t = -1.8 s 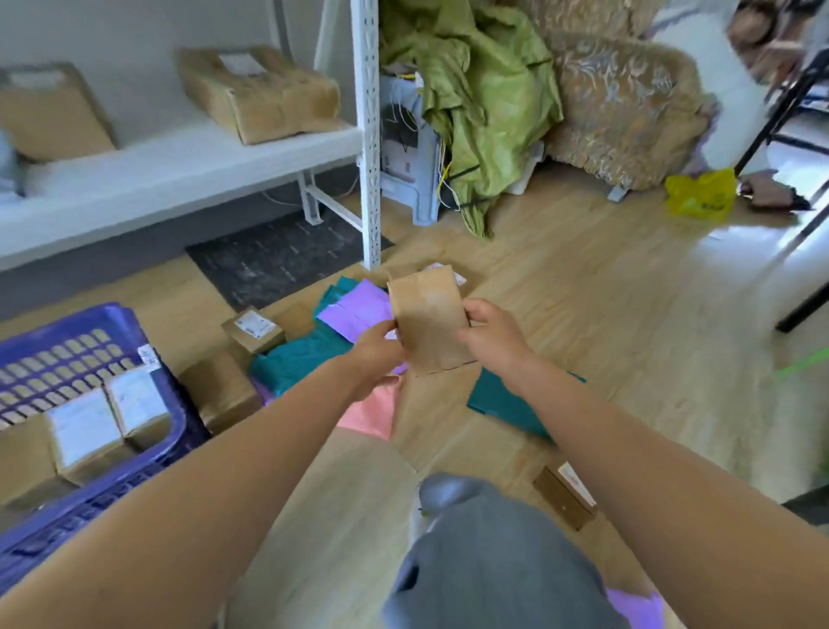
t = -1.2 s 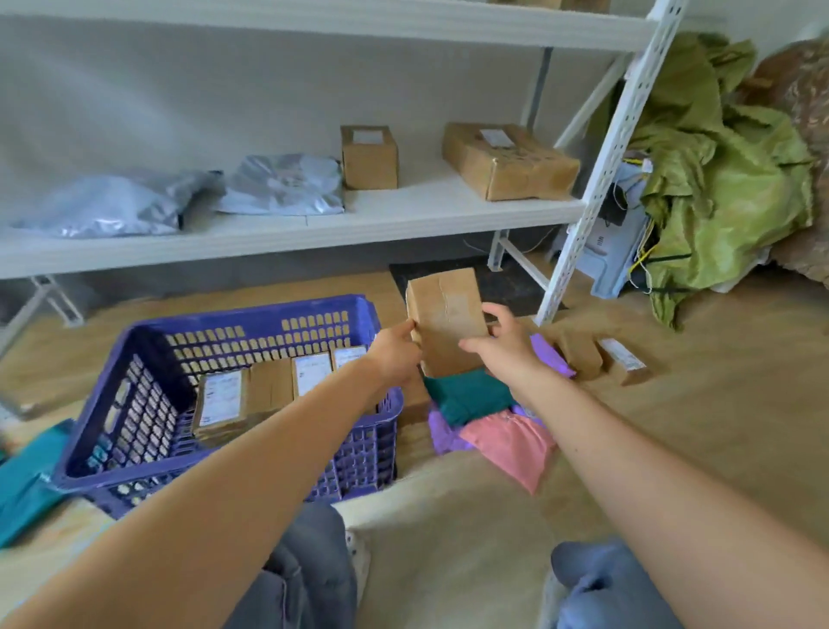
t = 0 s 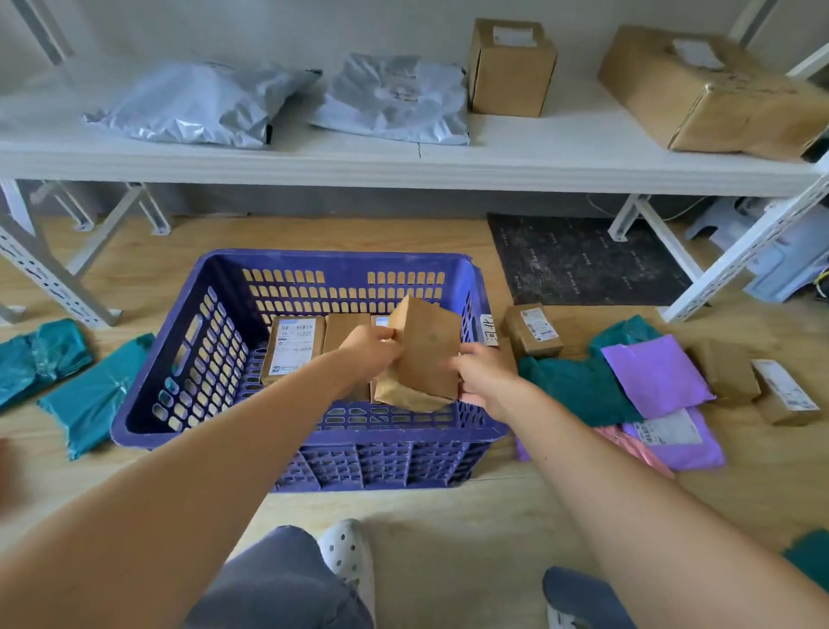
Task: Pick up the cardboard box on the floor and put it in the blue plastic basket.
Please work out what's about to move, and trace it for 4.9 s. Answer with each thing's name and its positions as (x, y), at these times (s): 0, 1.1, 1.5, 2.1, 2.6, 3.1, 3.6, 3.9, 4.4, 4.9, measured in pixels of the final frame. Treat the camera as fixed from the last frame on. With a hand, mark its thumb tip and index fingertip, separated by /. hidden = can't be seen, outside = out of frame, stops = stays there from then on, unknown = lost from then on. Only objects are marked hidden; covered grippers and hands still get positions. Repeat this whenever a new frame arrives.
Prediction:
small taped plain cardboard box: (421, 353) (436, 411) stops
left hand: (397, 344)/(405, 348) (412, 410)/(416, 409) (419, 425)/(424, 422) (405, 413)/(419, 404) (464, 339)/(468, 327) (780, 350)/(779, 366) outside outside outside outside
right hand: (441, 363)/(449, 348) (448, 403)/(450, 408) (444, 406)/(443, 412) (446, 394)/(440, 391) (516, 330)/(505, 318) outside outside outside outside outside

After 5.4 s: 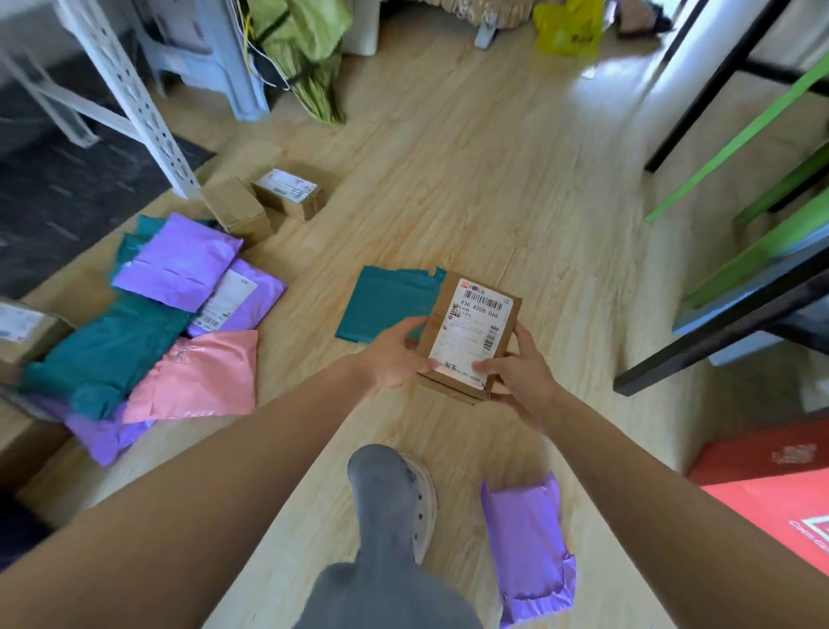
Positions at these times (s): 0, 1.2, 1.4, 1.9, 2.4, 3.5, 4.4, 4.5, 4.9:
cardboard box with large white shipping label: (469, 335) outside outside outside outside outside outside outside outside
left hand: (439, 360)/(430, 317) outside outside outside outside outside outside outside outside
right hand: (475, 374)/(500, 319) outside outside outside outside outside outside outside outside

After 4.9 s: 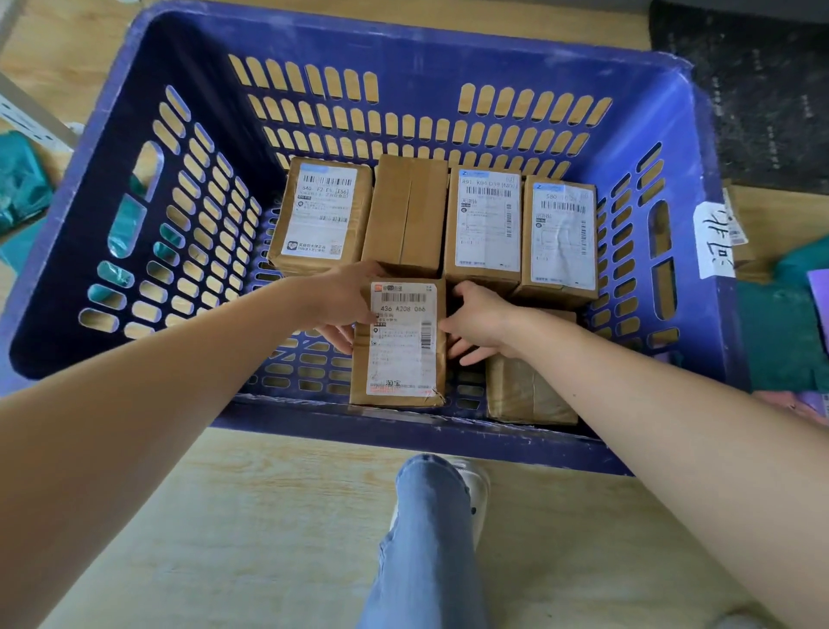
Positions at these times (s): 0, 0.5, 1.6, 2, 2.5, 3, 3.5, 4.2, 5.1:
cardboard box with large white shipping label: (399, 342) (450, 348) (461, 340) stops
larger plain brown cardboard box: (662, 319) (662, 319) (662, 319) (662, 319) (662, 319) (662, 319) (657, 291) (792, 318) hidden
left hand: (372, 324)/(396, 281) (412, 345)/(454, 280) (804, 325)/outside outside (712, 394)/(695, 341) (628, 368)/(581, 337) (619, 368)/(573, 324) (714, 427)/(699, 355) unknown
right hand: (435, 324)/(452, 286) (479, 330)/(492, 289) outside outside (760, 380)/(763, 351) (676, 349)/(679, 320) (652, 342)/(653, 315) (780, 354)/(774, 345) unknown

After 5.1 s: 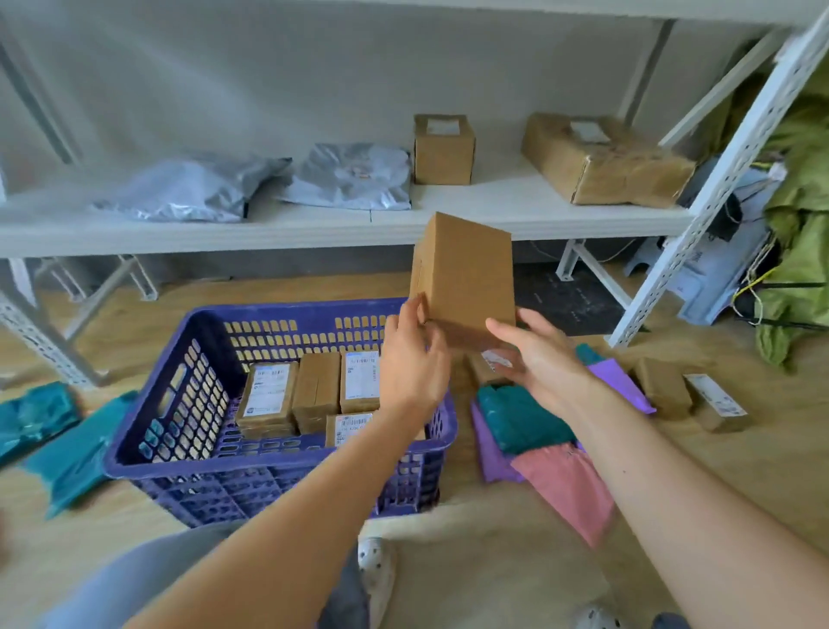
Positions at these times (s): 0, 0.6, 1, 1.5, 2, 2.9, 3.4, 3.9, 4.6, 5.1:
larger plain brown cardboard box: (464, 281) (293, 321) (278, 376) (280, 419) (286, 432) (293, 442) stops
left hand: (431, 320)/(425, 290) (267, 331)/(258, 335) (254, 388)/(246, 370) (256, 429)/(259, 409) (257, 462)/(265, 430) (251, 473)/(273, 441) (253, 467)/(272, 449) (281, 401)/(300, 386) (460, 336)/(470, 319) (496, 355)/(494, 340)
right hand: (484, 320)/(490, 306) (325, 345)/(340, 339) (307, 392)/(321, 387) (305, 422)/(317, 407) (314, 438)/(317, 417) (337, 456)/(325, 447) (331, 451)/(318, 447) (362, 384)/(358, 361) (523, 346)/(514, 312) (536, 357)/(533, 334)

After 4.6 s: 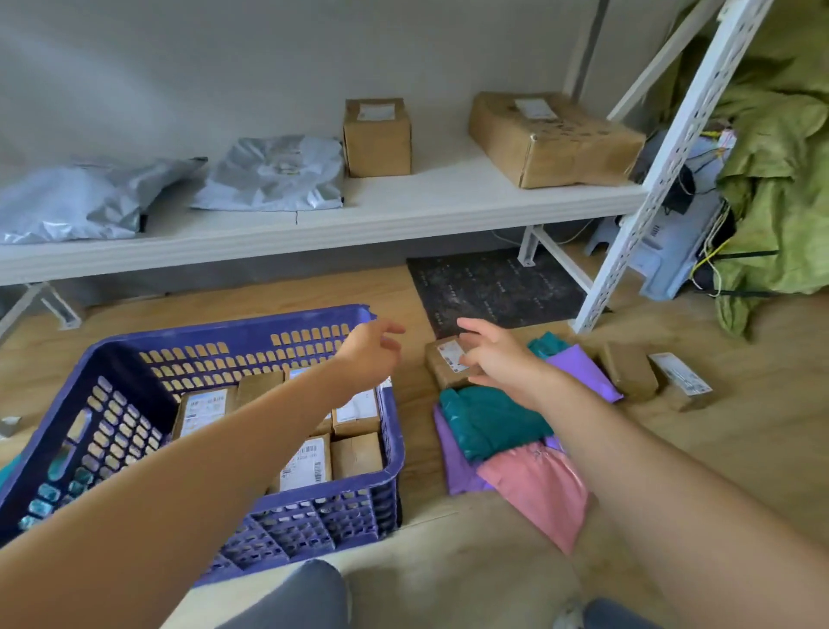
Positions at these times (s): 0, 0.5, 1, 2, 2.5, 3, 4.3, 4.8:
small cardboard box with narrow label: (451, 361) (451, 361) (456, 357) (480, 311) (416, 284) (167, 342) (136, 492) (148, 502)
left hand: (394, 353)/(406, 330) (448, 361)/(446, 343) (447, 370)/(440, 374) (477, 333)/(457, 327) (412, 309)/(388, 305) (164, 373)/(155, 362) (113, 514)/(121, 509) (133, 532)/(150, 518)
right hand: (467, 357)/(456, 317) (492, 358)/(487, 332) (476, 375)/(479, 358) (500, 339)/(502, 329) (458, 325)/(453, 291) (227, 374)/(241, 335) (181, 502)/(180, 492) (183, 508)/(190, 508)

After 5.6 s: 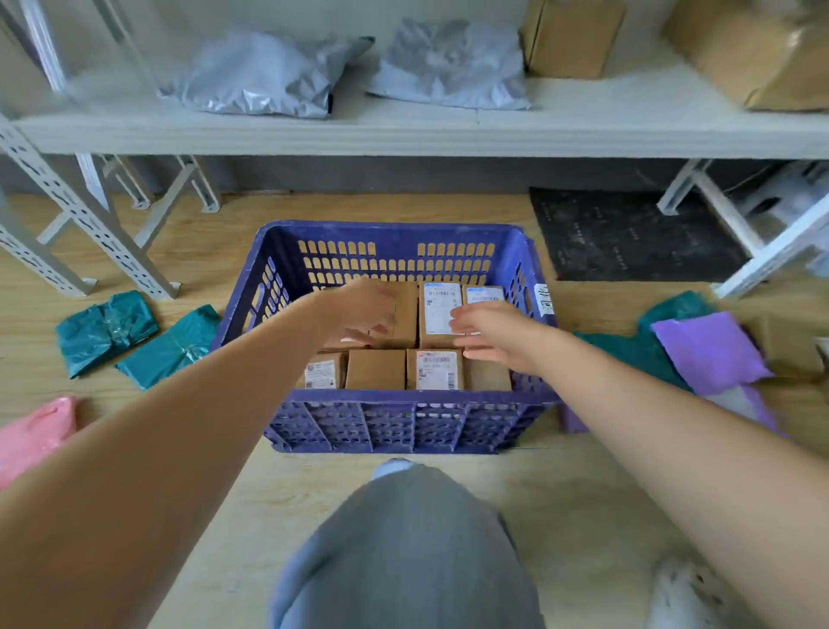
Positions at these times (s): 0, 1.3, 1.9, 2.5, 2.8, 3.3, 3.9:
small cardboard box with pink-edged label: outside outside outside outside outside outside (783, 306)
left hand: (393, 318)/(398, 300) outside outside outside outside outside (755, 319)/(749, 304)
right hand: (450, 323)/(447, 316) outside outside outside outside outside (799, 344)/(798, 319)

